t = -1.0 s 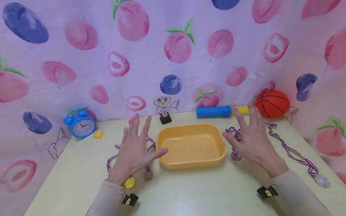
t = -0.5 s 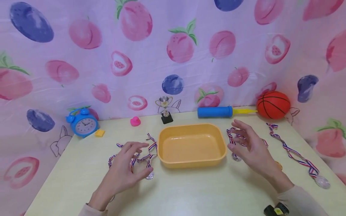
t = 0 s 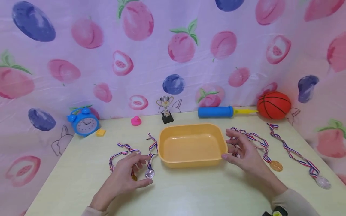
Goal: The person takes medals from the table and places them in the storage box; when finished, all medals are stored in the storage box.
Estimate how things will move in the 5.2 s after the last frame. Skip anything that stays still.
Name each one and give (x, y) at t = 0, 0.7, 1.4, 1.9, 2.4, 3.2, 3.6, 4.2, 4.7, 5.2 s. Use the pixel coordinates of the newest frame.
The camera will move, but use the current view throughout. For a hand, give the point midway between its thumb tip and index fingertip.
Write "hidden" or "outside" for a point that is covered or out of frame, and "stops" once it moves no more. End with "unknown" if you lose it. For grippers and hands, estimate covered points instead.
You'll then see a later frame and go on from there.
silver medal with striped ribbon: (150, 174) (150, 173) (150, 174) (145, 161) (144, 139) (167, 114) (185, 115) (207, 129) (205, 152) (205, 152)
left hand: (153, 165) (157, 168) (154, 170) (150, 158) (148, 138) (169, 114) (186, 115) (206, 128) (211, 135) (210, 136)

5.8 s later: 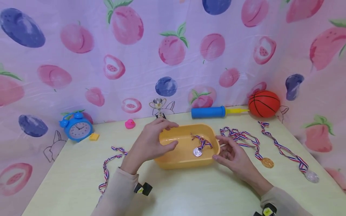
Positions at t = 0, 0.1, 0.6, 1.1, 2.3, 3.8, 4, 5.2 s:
gold medal with striped ribbon: (126, 184) (126, 184) (126, 184) (126, 184) (124, 186) (130, 141) (133, 129) (180, 118)
left hand: (177, 134) (170, 135) (143, 152) (134, 172) (133, 180) (138, 140) (140, 129) (183, 118)

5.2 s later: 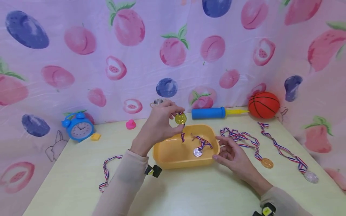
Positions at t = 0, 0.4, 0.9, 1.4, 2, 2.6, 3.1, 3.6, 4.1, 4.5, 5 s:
gold medal with striped ribbon: (181, 119) (187, 131) (192, 151) stops
left hand: (183, 118) (189, 131) (190, 137) (184, 137) (158, 142) (135, 154) (121, 173) (117, 182) (113, 186) stops

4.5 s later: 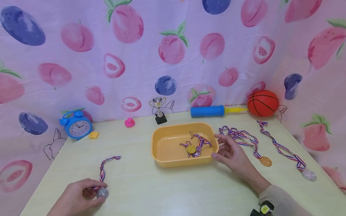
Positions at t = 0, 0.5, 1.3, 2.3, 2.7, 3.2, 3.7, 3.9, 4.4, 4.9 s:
silver medal with striped ribbon: (103, 194) (105, 190) (110, 180) (130, 130) (144, 116) (162, 117) (171, 130) (174, 145) (173, 154) (173, 154)
left hand: (112, 186) (114, 184) (117, 175) (134, 130) (147, 117) (164, 116) (173, 130) (173, 136) (162, 137) (160, 143)

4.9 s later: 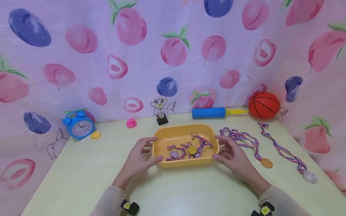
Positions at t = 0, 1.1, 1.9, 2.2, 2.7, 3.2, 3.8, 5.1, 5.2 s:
silver medal with long striped ribbon: (310, 177) (310, 177) (310, 177) (310, 177) (310, 177) (302, 178) (304, 176) (288, 125) (285, 119)
right hand: (211, 142) (242, 129) (288, 145) (293, 152) (290, 163) (288, 169) (292, 168) (276, 122) (274, 116)

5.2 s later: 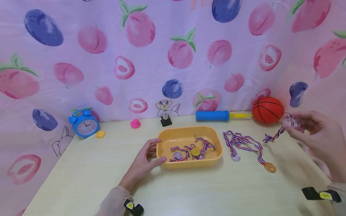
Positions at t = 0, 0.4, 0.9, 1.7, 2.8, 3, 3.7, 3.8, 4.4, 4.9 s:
silver medal with long striped ribbon: (290, 123) (276, 101) (245, 81) (207, 96) (201, 151) stops
right hand: (279, 120) (266, 101) (238, 82) (202, 97) (207, 126) (212, 127) (249, 136) (253, 140) (261, 154) (261, 162)

